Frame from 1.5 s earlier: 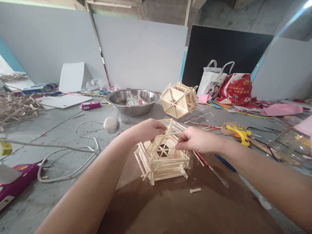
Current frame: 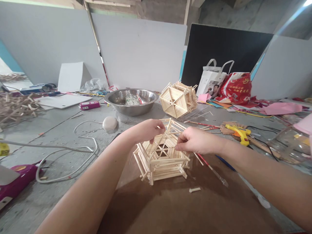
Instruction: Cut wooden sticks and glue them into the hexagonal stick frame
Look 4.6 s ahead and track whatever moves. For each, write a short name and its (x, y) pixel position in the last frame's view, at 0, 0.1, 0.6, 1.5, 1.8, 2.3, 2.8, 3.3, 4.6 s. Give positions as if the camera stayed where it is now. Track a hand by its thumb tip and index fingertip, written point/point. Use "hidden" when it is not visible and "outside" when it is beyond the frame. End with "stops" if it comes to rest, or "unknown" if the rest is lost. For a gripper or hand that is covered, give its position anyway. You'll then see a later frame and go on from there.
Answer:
blue-handled cutting pliers: (223, 161) (223, 161) (223, 161) (223, 161) (223, 161) (223, 161) (223, 161) (223, 161) (215, 144)
short wooden stick: (171, 133) (171, 133) (171, 133) (171, 133) (171, 133) (172, 134) (172, 134) (172, 133) (206, 132)
left hand: (167, 131)/(164, 133) (167, 131)/(164, 133) (167, 131)/(164, 133) (168, 133)/(165, 134) (168, 132)/(165, 134) (168, 131)/(166, 133) (167, 132)/(166, 133) (166, 131)/(165, 132) (206, 139)/(198, 153)
right hand: (177, 149)/(182, 153) (177, 149)/(182, 153) (178, 148)/(182, 153) (175, 149)/(182, 153) (178, 146)/(180, 149) (189, 165)/(177, 152) (191, 167)/(177, 152) (190, 160)/(180, 158) (215, 147)/(214, 141)

